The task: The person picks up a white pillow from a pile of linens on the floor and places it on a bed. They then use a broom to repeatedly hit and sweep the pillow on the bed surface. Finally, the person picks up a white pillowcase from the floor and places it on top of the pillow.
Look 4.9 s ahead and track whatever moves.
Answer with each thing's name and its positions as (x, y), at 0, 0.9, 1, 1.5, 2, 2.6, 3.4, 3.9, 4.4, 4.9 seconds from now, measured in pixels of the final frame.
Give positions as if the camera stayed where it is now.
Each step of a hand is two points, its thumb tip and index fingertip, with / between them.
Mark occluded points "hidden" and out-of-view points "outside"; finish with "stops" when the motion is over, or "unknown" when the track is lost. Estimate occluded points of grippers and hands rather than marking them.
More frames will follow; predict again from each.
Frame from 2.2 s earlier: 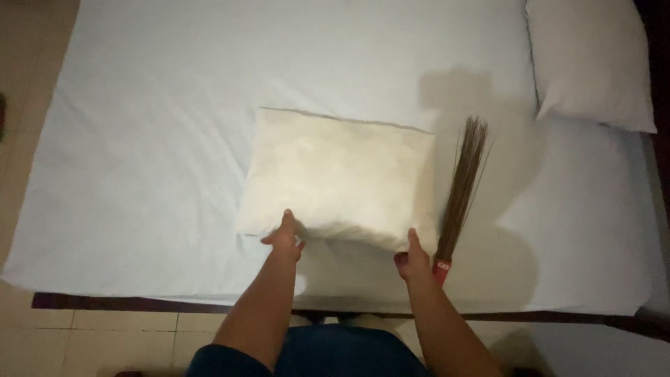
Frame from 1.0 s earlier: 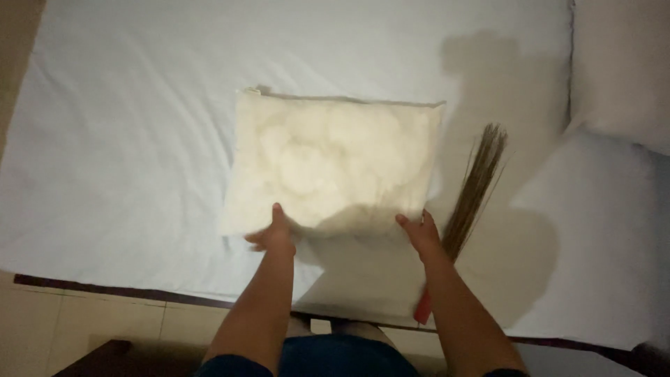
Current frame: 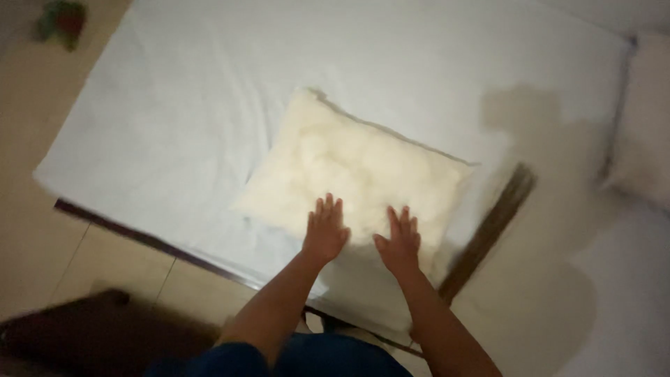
white pillowcase: hidden outside outside outside outside outside outside (1, 371) (111, 257) (195, 208)
left hand: (347, 231)/(339, 201) (133, 360)/(92, 352) outside outside outside outside outside outside/(46, 370) (19, 278)/(50, 276) (14, 193)/(40, 180)
right hand: (375, 237)/(390, 209) (196, 293)/(176, 269) (173, 321)/(145, 302) outside outside outside outside (42, 299)/(53, 307) (206, 178)/(207, 175) (341, 187)/(339, 191)

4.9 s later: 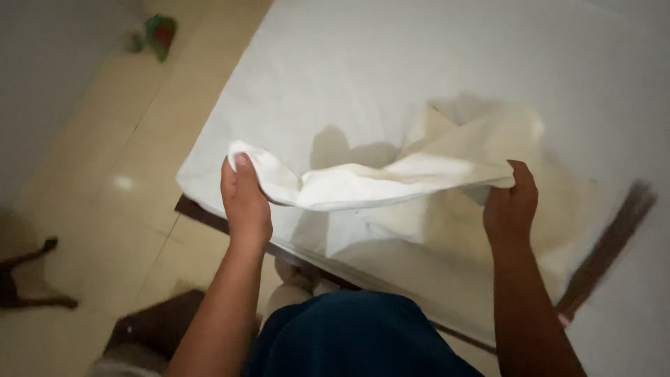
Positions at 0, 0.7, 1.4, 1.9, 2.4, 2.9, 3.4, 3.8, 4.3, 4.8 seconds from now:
white pillowcase: (393, 176) (502, 209) (495, 225) (512, 219) (529, 196) (531, 209) (516, 218) (488, 233) (493, 240) (525, 236)
left hand: (240, 159)/(249, 150) (425, 233)/(420, 229) (353, 108)/(354, 112) (375, 29)/(378, 46) (341, 36)/(330, 24) (548, 236)/(549, 233) (481, 186)/(473, 180) (488, 208)/(494, 210) (463, 172)/(468, 172) (487, 195)/(487, 195)
right hand: (503, 164)/(492, 169) (402, 245)/(406, 243) (557, 292)/(561, 285) outside outside outside (620, 264)/(605, 263) (516, 259)/(542, 254) (546, 252)/(529, 248) (575, 268)/(599, 266)

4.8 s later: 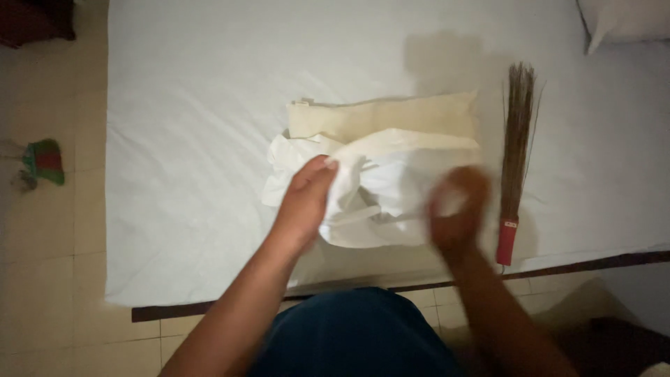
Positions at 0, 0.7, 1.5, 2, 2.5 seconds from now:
white pillowcase: (372, 188) (346, 193) (325, 197) (209, 190) (265, 205)
left hand: (332, 167)/(339, 165) (285, 163)/(293, 156) (307, 206)/(307, 199) (87, 140)/(99, 143) (265, 211)/(263, 208)
right hand: (440, 189)/(451, 177) (383, 213)/(420, 181) (377, 217)/(380, 209) (307, 196)/(298, 188) (376, 230)/(356, 192)

